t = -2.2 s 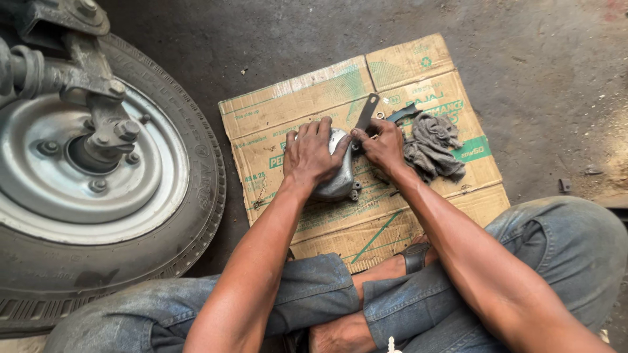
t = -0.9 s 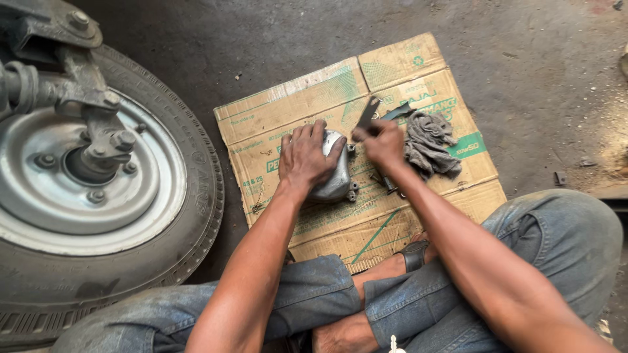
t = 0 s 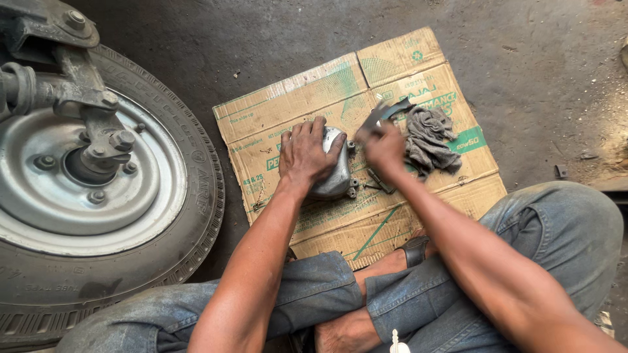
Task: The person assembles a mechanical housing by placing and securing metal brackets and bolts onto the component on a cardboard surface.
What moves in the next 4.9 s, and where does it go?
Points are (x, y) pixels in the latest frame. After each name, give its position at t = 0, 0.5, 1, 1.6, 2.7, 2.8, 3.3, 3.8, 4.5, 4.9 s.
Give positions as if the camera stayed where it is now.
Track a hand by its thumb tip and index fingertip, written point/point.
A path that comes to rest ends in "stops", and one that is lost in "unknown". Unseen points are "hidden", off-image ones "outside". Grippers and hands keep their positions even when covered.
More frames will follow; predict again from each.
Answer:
flat metal blade: (371, 120) (368, 117) (377, 109) (366, 113) (373, 112) (362, 120) (361, 125) (357, 120) (365, 182) (365, 182)
grey rag: (431, 140) (431, 140) (431, 140) (431, 140) (431, 140) (431, 140) (431, 140) (431, 140) (418, 149) (361, 150)
right hand: (362, 127)/(364, 134) (359, 128)/(360, 130) (363, 122)/(364, 127) (354, 130)/(356, 130) (360, 122)/(362, 125) (352, 133)/(358, 133) (351, 134)/(363, 135) (359, 121)/(361, 121) (407, 143)/(427, 127) (356, 140)/(347, 126)

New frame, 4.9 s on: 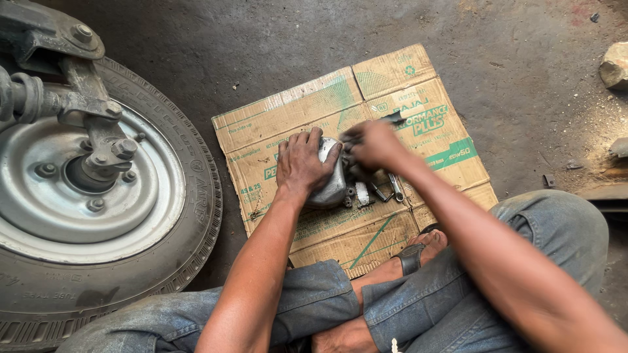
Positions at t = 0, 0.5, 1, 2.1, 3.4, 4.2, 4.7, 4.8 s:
grey rag: (359, 159) (360, 162) (434, 172) stops
dark sandpaper strip: (391, 119) (391, 119) (384, 121) (359, 147) stops
right hand: (353, 148)/(344, 135) (367, 178)/(364, 173) (407, 132)/(396, 110) (363, 147)/(365, 143) (350, 148)/(353, 149) stops

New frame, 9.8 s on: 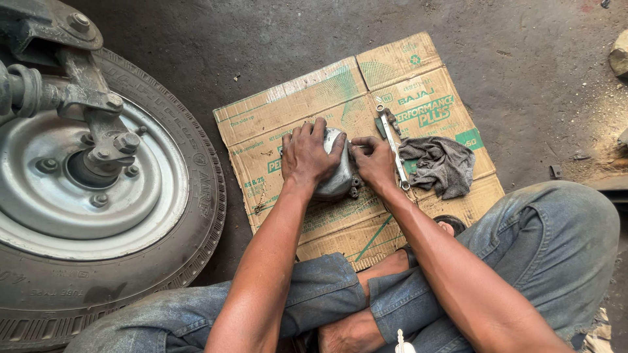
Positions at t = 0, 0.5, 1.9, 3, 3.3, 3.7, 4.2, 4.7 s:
right hand: (354, 147)/(354, 141) (354, 145)/(351, 143) (353, 143)/(357, 144) (353, 142)/(357, 139) (362, 146)/(362, 139) (362, 140)/(360, 139) (356, 137)/(353, 132) (370, 149)/(362, 148)

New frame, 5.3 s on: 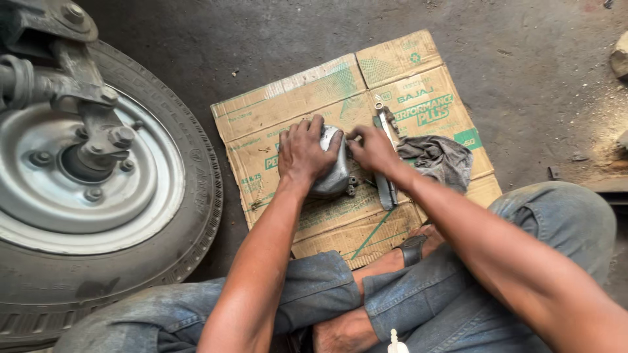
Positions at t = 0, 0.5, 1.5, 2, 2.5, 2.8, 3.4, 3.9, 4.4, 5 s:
silver metal housing: (329, 167) (330, 167) (313, 169) (314, 170) (314, 168) (313, 168) (313, 169) (316, 168) (313, 168) (304, 161)
dark sandpaper strip: hidden hidden (332, 158) (335, 146) (333, 157) (332, 151) (336, 152) (334, 161) (370, 132) (345, 160)
left hand: (340, 135)/(321, 122) (343, 139)/(320, 124) (335, 188)/(303, 131) (340, 189)/(306, 131) (340, 188)/(308, 131) (339, 189)/(305, 131) (341, 189)/(306, 131) (340, 187)/(306, 130) (339, 188)/(308, 131) (308, 202)/(302, 122)
right hand: (354, 140)/(352, 135) (360, 146)/(357, 144) (330, 157)/(328, 154) (336, 150)/(331, 148) (340, 154)/(333, 157) (334, 145)/(329, 148) (352, 138)/(339, 149) (340, 152)/(333, 163) (367, 123)/(363, 120) (337, 165)/(337, 159)

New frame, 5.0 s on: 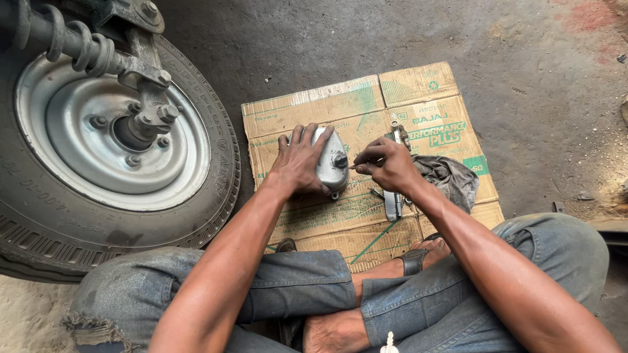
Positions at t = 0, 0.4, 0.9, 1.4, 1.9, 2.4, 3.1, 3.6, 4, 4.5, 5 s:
dark sandpaper strip: (365, 165) (344, 178) (369, 164) (351, 177) (365, 184) (361, 183) (357, 187) stops
left hand: (326, 200)/(330, 126) (348, 198)/(327, 127) (349, 198)/(329, 128) (352, 197)/(330, 127) (349, 197)/(329, 127) stops
right hand: (358, 168)/(358, 163) (360, 164)/(346, 170) (371, 160)/(363, 164) (366, 165)/(357, 170) (363, 162)/(367, 174) (368, 161)/(369, 172) (361, 163)/(366, 170) (360, 161)/(364, 170) (356, 161)/(361, 169) (358, 162)/(364, 173) (359, 165)/(362, 176)

